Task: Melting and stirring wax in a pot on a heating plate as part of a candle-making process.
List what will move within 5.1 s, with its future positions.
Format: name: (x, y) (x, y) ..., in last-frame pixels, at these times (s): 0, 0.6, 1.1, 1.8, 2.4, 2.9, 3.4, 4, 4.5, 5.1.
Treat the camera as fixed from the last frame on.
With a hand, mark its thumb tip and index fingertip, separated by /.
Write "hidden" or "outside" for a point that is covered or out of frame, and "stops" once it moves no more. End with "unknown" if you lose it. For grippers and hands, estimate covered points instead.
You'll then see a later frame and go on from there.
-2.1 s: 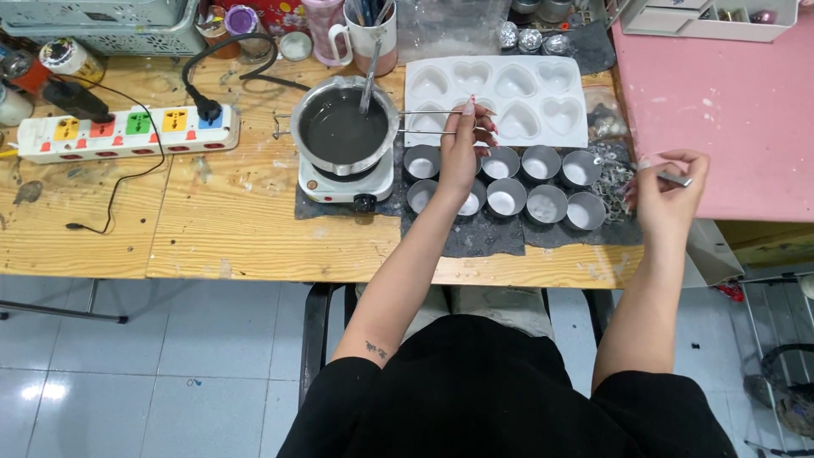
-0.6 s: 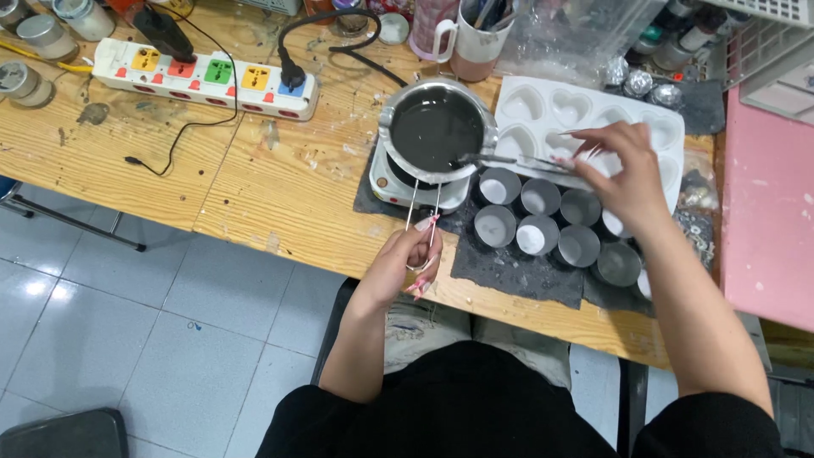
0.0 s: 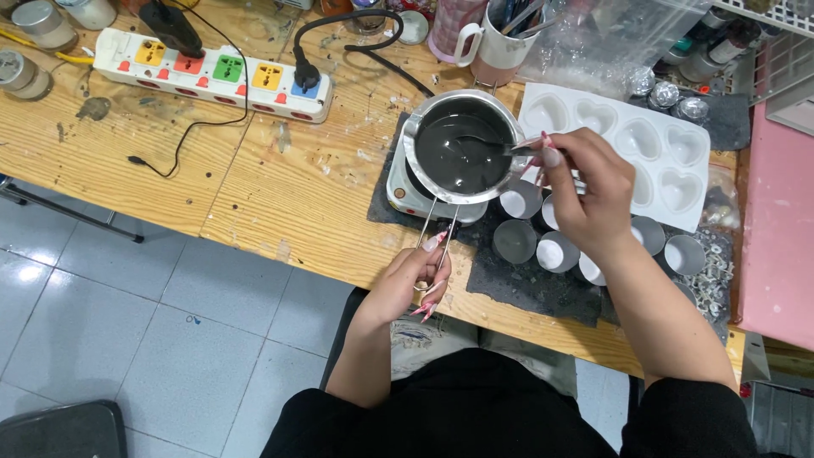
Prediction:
metal spoon: (515, 149) (496, 157) (524, 129) (504, 164) (522, 130) (521, 174) (532, 141) (513, 159) (520, 131) (514, 170)
small metal wick tab: hidden hidden hidden (433, 153) (443, 146) (443, 146) hidden hidden hidden (448, 172)
right hand: (546, 149)/(538, 142) (557, 141)/(539, 144) (600, 128)/(581, 125) (571, 145)/(550, 147) (584, 135)/(574, 132) (562, 156)/(546, 163) (602, 138)/(585, 142) (556, 145)/(536, 149) (580, 137)/(568, 137) (575, 145)/(555, 151)

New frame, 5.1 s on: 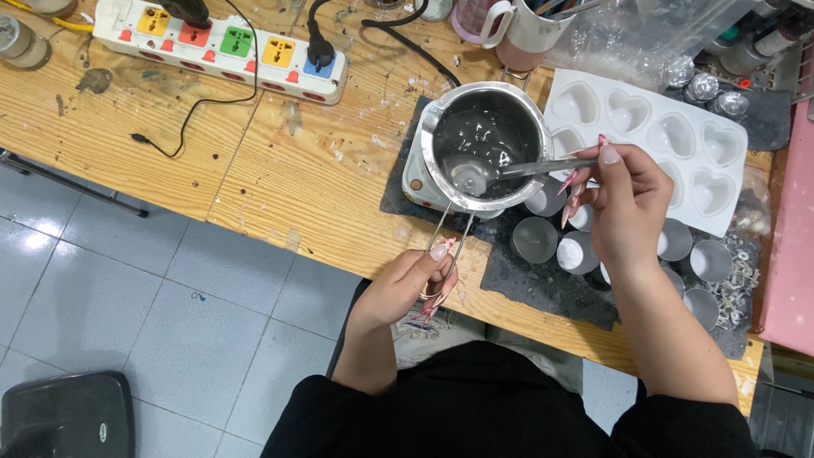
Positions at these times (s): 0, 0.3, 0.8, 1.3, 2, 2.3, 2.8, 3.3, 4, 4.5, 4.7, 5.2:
steel melting pot with wire handle: (486, 145) (486, 146) (485, 146) (484, 146) (483, 146) (482, 148) (482, 153) (472, 150) (472, 157) (483, 159) stops
metal spoon: (534, 168) (534, 160) (525, 160) (523, 161) (510, 198) (512, 206) (546, 187) (766, 263) outside (556, 203) (526, 187) (554, 176)
small metal wick tab: (468, 178) (475, 171) (465, 180) hidden hidden hidden (490, 190) (724, 238) (806, 276) hidden hidden hidden
left hand: (438, 245)/(438, 284) (438, 244)/(438, 288) (438, 244)/(438, 286) (439, 245)/(436, 289) (438, 246)/(439, 288) (439, 248)/(442, 291) (443, 256)/(452, 298) (445, 253)/(457, 293) (452, 255)/(460, 294) (461, 264)/(465, 299) stops
right hand: (608, 151)/(585, 155) (623, 144)/(596, 149) (611, 157)/(588, 159) (603, 167)/(590, 165) (574, 236)/(570, 237) (571, 244)/(566, 240) (649, 188)/(623, 188) outside outside (604, 222)/(597, 217) (561, 199)/(558, 192) (593, 169)/(577, 172)

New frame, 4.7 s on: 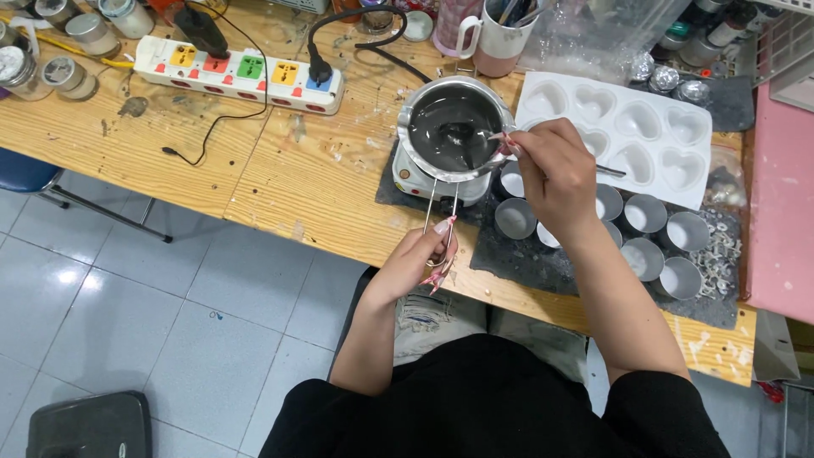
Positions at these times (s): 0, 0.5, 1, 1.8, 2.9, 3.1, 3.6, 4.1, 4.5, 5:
metal spoon: (487, 135) (516, 134) (487, 137) (489, 136) (507, 137) (501, 140) (491, 127) (505, 128) (506, 131) (489, 131)
small metal wick tab: hidden hidden (449, 162) hidden hidden hidden (430, 144) (441, 164) hidden hidden
right hand: (518, 143)/(512, 135) (546, 122)/(534, 128) (559, 105)/(539, 118) (538, 123)/(527, 129) (537, 127)/(532, 137) (547, 122)/(534, 135) (562, 112)/(545, 124) (584, 109)/(567, 124) (552, 120)/(545, 128) (558, 110)/(540, 122)

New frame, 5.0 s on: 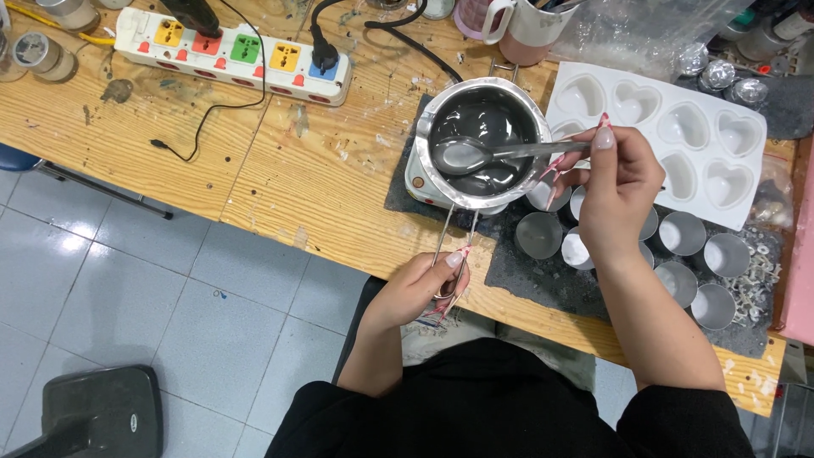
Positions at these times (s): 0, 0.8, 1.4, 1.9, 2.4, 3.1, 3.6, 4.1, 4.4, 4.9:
metal spoon: (519, 150) (520, 153) (541, 148) (518, 155) (537, 157) (523, 161) (532, 155) (524, 160) (519, 155) (539, 143)
right hand: (606, 132)/(581, 142) (592, 138)/(569, 145) (586, 151)/(582, 158) (599, 132)/(574, 142) (619, 140)/(603, 144) (602, 140)/(579, 151) (625, 138)/(598, 154) (611, 157)/(594, 158) (607, 154)/(590, 151) (638, 129)/(613, 136)

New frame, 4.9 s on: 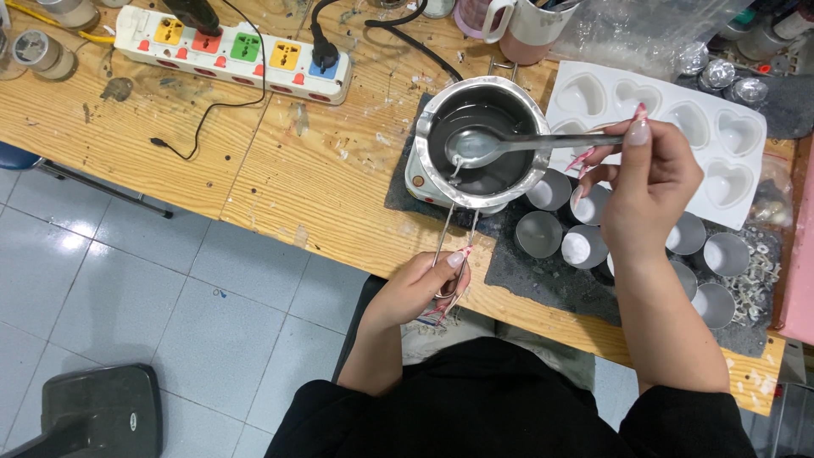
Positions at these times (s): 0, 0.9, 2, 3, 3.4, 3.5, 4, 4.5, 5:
steel melting pot with wire handle: (482, 141) (481, 157) (468, 152) (483, 159) stops
metal spoon: (541, 141) (725, 251) (713, 259) (554, 187) (557, 218) (547, 212) (562, 185) (542, 205) (547, 185)
small metal wick tab: (458, 163) (641, 212) hidden hidden hidden hidden hidden hidden hidden
left hand: (456, 255)/(458, 292) (461, 262)/(466, 297) (462, 263)/(469, 294) (471, 274)/(474, 307) stops
right hand: (640, 128)/(615, 134) outside/(795, 265) (789, 289)/(758, 268) (633, 169)/(611, 167) (601, 186)/(586, 189) (605, 180)/(583, 185) (645, 178)/(622, 177) (601, 176)/(581, 180) (647, 165)/(619, 167)

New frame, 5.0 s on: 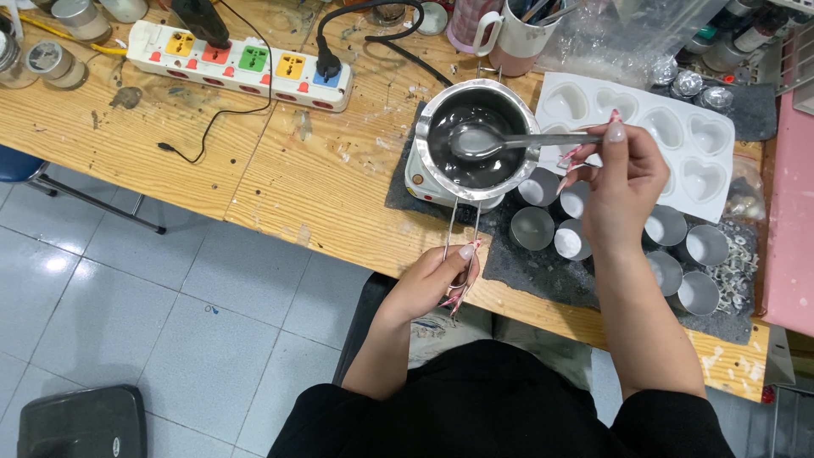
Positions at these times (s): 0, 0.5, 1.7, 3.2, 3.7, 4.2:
steel melting pot with wire handle: (477, 139) (477, 139) (469, 140) (459, 144) stops
metal spoon: (532, 140) (534, 153) (551, 146) (551, 146) hidden hidden
small round metal candle tin: (663, 272) (663, 272) (663, 272) (688, 281) (514, 152) (473, 148)
left hand: (467, 247)/(470, 281) (468, 245)/(470, 281) (462, 242)/(469, 275) (486, 248)/(487, 272) (484, 250)/(488, 275) (486, 256)/(489, 278)
right hand: (618, 129)/(594, 134) (563, 154)/(554, 151) (623, 162)/(627, 134) (644, 290)/(696, 267) (503, 182)/(530, 129) (478, 179)/(491, 121)

